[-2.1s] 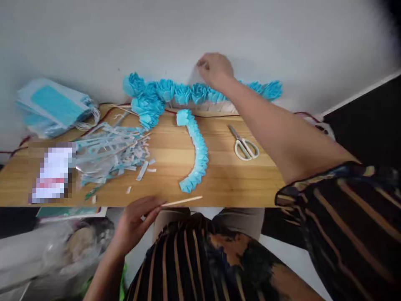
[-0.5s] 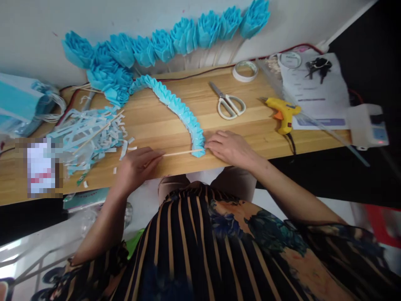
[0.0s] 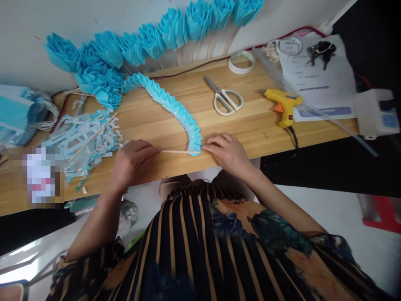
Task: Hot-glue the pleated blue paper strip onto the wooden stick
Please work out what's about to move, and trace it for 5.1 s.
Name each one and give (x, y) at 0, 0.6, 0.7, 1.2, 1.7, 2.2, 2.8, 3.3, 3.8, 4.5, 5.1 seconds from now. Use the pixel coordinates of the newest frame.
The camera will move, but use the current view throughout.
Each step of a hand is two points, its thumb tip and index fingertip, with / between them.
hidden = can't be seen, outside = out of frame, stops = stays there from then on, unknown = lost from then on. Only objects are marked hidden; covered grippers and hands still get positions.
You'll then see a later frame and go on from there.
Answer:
wooden stick: (172, 151) (173, 149) (173, 148) (173, 148) (172, 149) (172, 148) (182, 158) stops
yellow hot glue gun: (285, 104) (285, 104) (285, 104) (285, 104) (285, 104) (285, 104) (285, 104) (285, 104) (285, 104) (283, 104) (297, 84)
long translucent glue stick: (341, 127) (341, 127) (341, 127) (341, 127) (341, 127) (341, 127) (341, 127) (341, 127) (341, 127) (349, 128) (365, 76)
left hand: (156, 151)/(161, 151) (157, 146)/(161, 147) (157, 146)/(161, 147) (156, 144)/(160, 146) (155, 145)/(160, 147) (153, 143)/(158, 147) (167, 165)/(171, 161) stops
right hand: (211, 149)/(201, 148) (210, 148)/(201, 149) (211, 148)/(201, 148) (210, 148)/(201, 149) (210, 148)/(201, 148) (215, 148)/(204, 146) (216, 159)/(209, 154) (214, 160)/(206, 152) (212, 161)/(203, 158) (291, 113)/(289, 118) (288, 108)/(289, 102)

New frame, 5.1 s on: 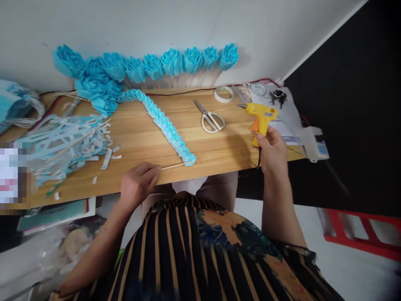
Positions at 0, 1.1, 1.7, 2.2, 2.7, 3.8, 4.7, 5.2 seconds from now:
wooden stick: (169, 167) (168, 166) (169, 165) (169, 165) (168, 165) hidden hidden (177, 166)
yellow hot glue gun: (261, 116) (216, 143) (216, 143) (216, 143) (215, 144) (224, 157) (219, 139) (223, 136)
long translucent glue stick: (298, 118) (256, 132) (257, 133) (258, 133) (263, 135) outside (256, 101) hidden
left hand: (157, 171)/(161, 169) (158, 169)/(159, 169) (157, 169)/(159, 168) (158, 169)/(159, 168) (159, 167)/(162, 163) (301, 115)/(287, 118) (247, 76)/(252, 79) (182, 118)/(186, 111)
right hand: (256, 133)/(257, 128) (214, 145)/(210, 152) (214, 147)/(206, 148) (213, 149)/(212, 153) (211, 152)/(210, 154) (205, 149)/(205, 150) (210, 148)/(203, 145) (218, 137)/(211, 144)

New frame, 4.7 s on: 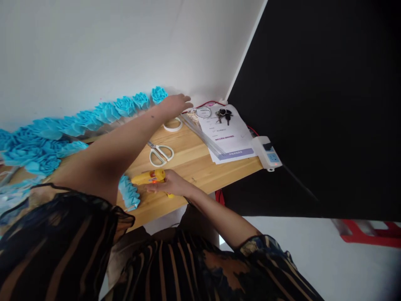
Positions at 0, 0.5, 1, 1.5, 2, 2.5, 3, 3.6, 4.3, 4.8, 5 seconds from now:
wooden stick: hidden (74, 237) (101, 223) (106, 218) (104, 219) (105, 219) (106, 219) (106, 218) (105, 219) (102, 219) (100, 220)
yellow hot glue gun: (152, 178) (156, 173) (155, 172) (141, 167) (139, 179) (145, 179) (141, 181) (142, 182) (148, 154) (155, 145) (137, 132)
left hand: (184, 107)/(192, 107) (74, 181)/(90, 168) (94, 230)/(101, 219) (96, 220)/(101, 219) (92, 225)/(94, 221) stops
right hand: (142, 191)/(143, 186) (148, 177)/(152, 182) (148, 176)/(153, 173) (131, 166)/(140, 167) (134, 184)/(135, 187) (140, 185)/(137, 187) (138, 187)/(138, 191) (138, 189)/(135, 190) (146, 145)/(147, 160) (149, 127)/(146, 145) (136, 129)/(130, 139)

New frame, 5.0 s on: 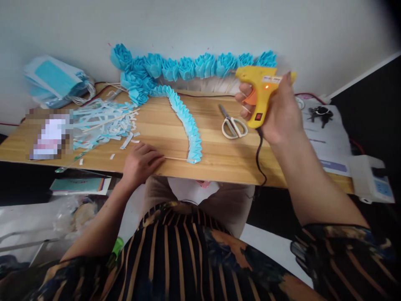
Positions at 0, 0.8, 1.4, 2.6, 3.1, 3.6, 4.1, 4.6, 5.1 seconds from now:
yellow hot glue gun: (262, 86) (231, 150) (230, 158) (223, 164) (219, 161) (221, 160) (222, 160) (224, 160) (227, 159)
right hand: (266, 81)/(245, 92) (220, 162)/(218, 156) (220, 169)/(216, 165) (217, 172)/(213, 173) (214, 169)/(217, 179) (217, 167)/(216, 174) (218, 168)/(216, 170) (219, 167)/(217, 172) (220, 166)/(219, 171)

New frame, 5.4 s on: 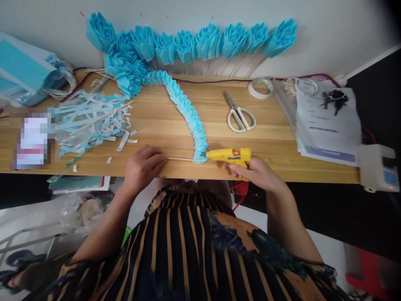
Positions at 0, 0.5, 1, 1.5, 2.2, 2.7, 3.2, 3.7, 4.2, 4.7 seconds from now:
yellow hot glue gun: (232, 157) (234, 158) (233, 158) (232, 159) (232, 159) (234, 159) (234, 159) (234, 159) (235, 162) (237, 166)
right hand: (227, 167)/(225, 169) (227, 168)/(225, 169) (226, 168)/(223, 170) (225, 169)/(222, 169) (226, 169)/(221, 168) (227, 169)/(222, 168) (227, 169)/(223, 168) (227, 169)/(223, 168) (230, 172)/(226, 171) (232, 176)/(232, 179)

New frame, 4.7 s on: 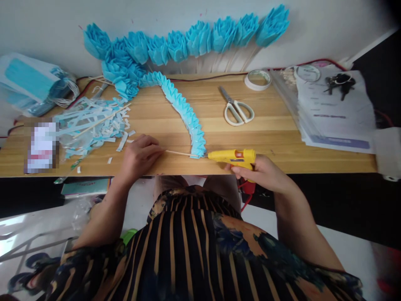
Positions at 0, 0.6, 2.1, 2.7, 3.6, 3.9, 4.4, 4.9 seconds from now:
yellow hot glue gun: (236, 159) (242, 153) (244, 154) (242, 154) (229, 145) (229, 145) (226, 143) (231, 139)
right hand: (230, 169)/(231, 173) (235, 162)/(231, 165) (234, 165)/(231, 165) (233, 165)/(229, 164) (223, 154)/(220, 156) (223, 153)/(221, 157) (221, 151)/(219, 157) (226, 149)/(227, 153)

